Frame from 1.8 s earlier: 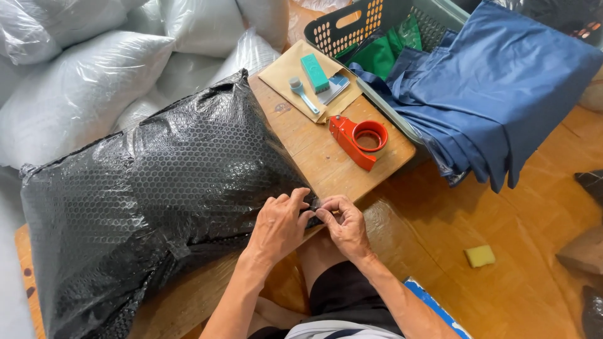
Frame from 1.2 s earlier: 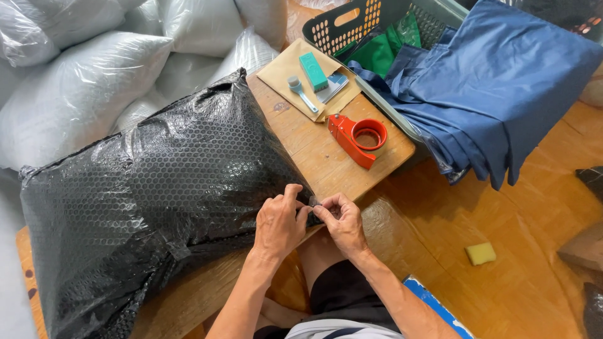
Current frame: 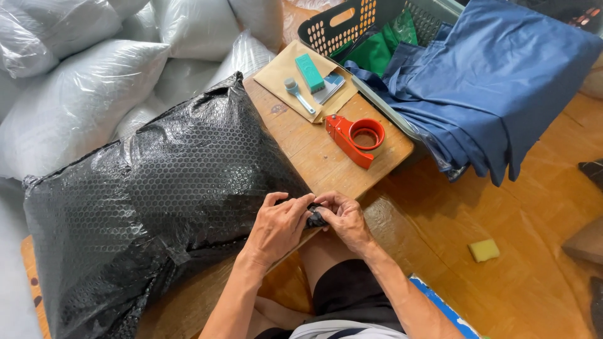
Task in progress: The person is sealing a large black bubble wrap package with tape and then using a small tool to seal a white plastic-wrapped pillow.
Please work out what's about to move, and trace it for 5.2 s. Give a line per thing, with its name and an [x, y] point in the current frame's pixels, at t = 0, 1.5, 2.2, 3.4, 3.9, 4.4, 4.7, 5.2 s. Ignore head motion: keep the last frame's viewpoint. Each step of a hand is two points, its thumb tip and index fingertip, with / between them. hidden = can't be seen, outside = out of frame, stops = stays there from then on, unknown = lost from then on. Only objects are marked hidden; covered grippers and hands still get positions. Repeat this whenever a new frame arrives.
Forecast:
left hand: [309, 210]/[315, 195] [304, 208]/[300, 181] [304, 197]/[289, 180] [301, 226]/[301, 222] [263, 281]/[250, 273] [174, 310]/[152, 318] [247, 258]/[242, 247] [260, 231]/[263, 230]
right hand: [317, 209]/[317, 201] [311, 207]/[317, 207] [318, 193]/[321, 204] [305, 204]/[310, 201] [302, 194]/[304, 193] [267, 229]/[269, 216] [266, 225]/[265, 222] [274, 217]/[275, 222]

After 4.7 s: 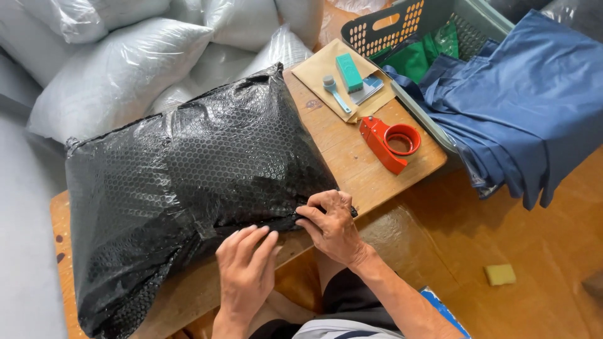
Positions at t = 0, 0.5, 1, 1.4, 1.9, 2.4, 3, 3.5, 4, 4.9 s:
left hand: [275, 245]/[273, 234] [285, 222]/[290, 221] [294, 216]/[290, 214] [281, 216]/[281, 222] [277, 216]/[268, 210] [270, 220]/[214, 200] [233, 252]/[192, 239] unknown
right hand: [298, 216]/[298, 213] [306, 209]/[306, 214] [301, 223]/[309, 214] [302, 222]/[308, 213] [309, 217]/[311, 208] [320, 210]/[332, 201] [331, 202]/[337, 202] [335, 196]/[349, 183] [332, 134]/[346, 139] [257, 299]/[271, 257]

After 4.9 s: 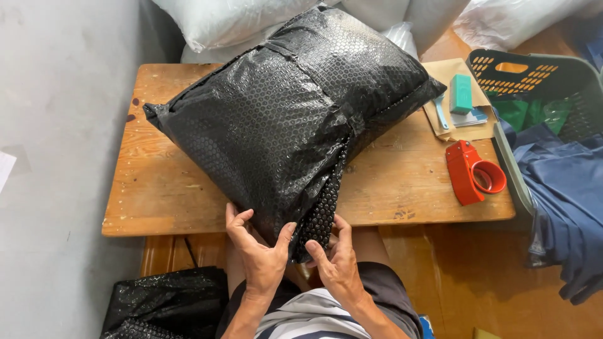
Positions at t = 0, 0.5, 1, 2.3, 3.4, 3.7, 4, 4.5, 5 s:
red tape dispenser: [473, 173] [473, 173] [465, 168] [378, 288] [385, 299] [386, 296] [383, 295] [382, 295] [382, 286]
left hand: [291, 225]/[253, 215] [294, 231]/[265, 218] [375, 270]/[371, 249] [358, 241]/[351, 233] [369, 248]/[360, 238] [375, 249]/[357, 234] [370, 245]/[354, 230] [372, 247]/[356, 232] [374, 254]/[362, 229]
right hand: [309, 242]/[330, 215] [354, 218]/[374, 196] [445, 177]/[464, 180] [378, 296]/[371, 292] [371, 321]/[378, 305] [371, 319]/[379, 305] [368, 318]/[378, 307] [369, 319]/[374, 301] [365, 305]/[378, 301]

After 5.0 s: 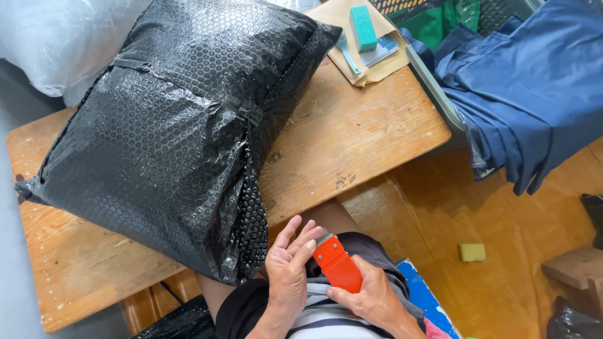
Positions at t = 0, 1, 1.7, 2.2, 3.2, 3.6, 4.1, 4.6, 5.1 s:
red tape dispenser: [337, 266] [333, 272] [334, 264] [334, 257] [398, 174] [409, 98] [402, 95] [410, 104] [410, 104]
piece of clear tape: hidden [313, 232] [314, 230] [320, 233] hidden hidden [312, 247] [306, 226] [297, 254]
left hand: [314, 242]/[300, 218] [304, 233]/[292, 214] [306, 237]/[291, 214] [321, 243]/[301, 213] [328, 262]/[304, 216] [311, 273]/[294, 228] [287, 272]/[296, 221] [246, 274]/[278, 215] [288, 335]/[261, 238]
right hand: [328, 290]/[341, 280] [326, 298]/[340, 284] [324, 289]/[340, 273] [323, 278]/[332, 267] [379, 191]/[403, 188] [390, 116]/[411, 106] [377, 109]/[413, 95] [319, 224]/[307, 214] [309, 248]/[312, 240]

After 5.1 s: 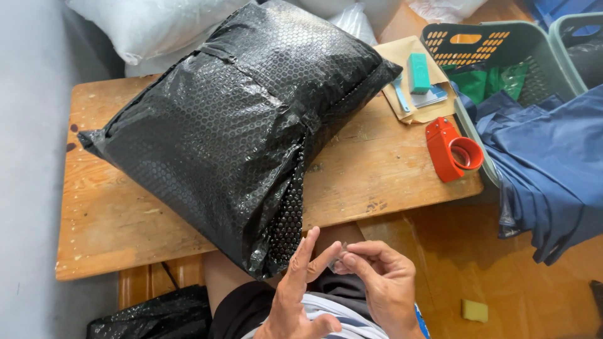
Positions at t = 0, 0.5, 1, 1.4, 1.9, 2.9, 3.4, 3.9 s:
black bubble wrap package: [240, 122] [240, 122] [243, 119] [244, 122] [283, 98] [270, 101] [262, 102] [255, 107]
piece of clear tape: [340, 259] [323, 274] [365, 201] [368, 109] [301, 121] [242, 132] [213, 168] [183, 197]
left hand: [336, 329]/[313, 235] [340, 293]/[294, 261] [205, 202]/[156, 193] [207, 188]/[152, 160] [214, 139]/[176, 97] [198, 220]/[195, 214] [190, 211]/[187, 207] [176, 216]/[174, 214]
right hand: [345, 258]/[349, 251] [332, 275]/[339, 267] [377, 213]/[394, 183] [358, 149]/[391, 113] [303, 138]/[328, 92] [242, 140]/[247, 93] [210, 176]/[196, 121] [178, 198]/[151, 156]

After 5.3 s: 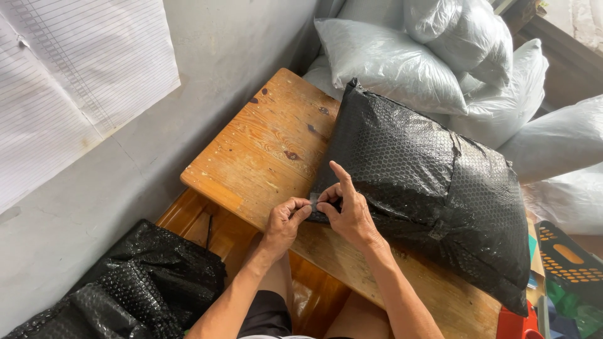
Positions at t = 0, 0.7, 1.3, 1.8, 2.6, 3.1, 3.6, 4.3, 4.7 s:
right hand: [321, 208]/[333, 163] [316, 207]/[327, 168] [319, 207]/[336, 176] [321, 214]/[345, 188] [318, 221]/[328, 196] [325, 222]/[337, 204] [350, 229]/[357, 225] [362, 228]/[375, 223] [340, 220]/[354, 206]

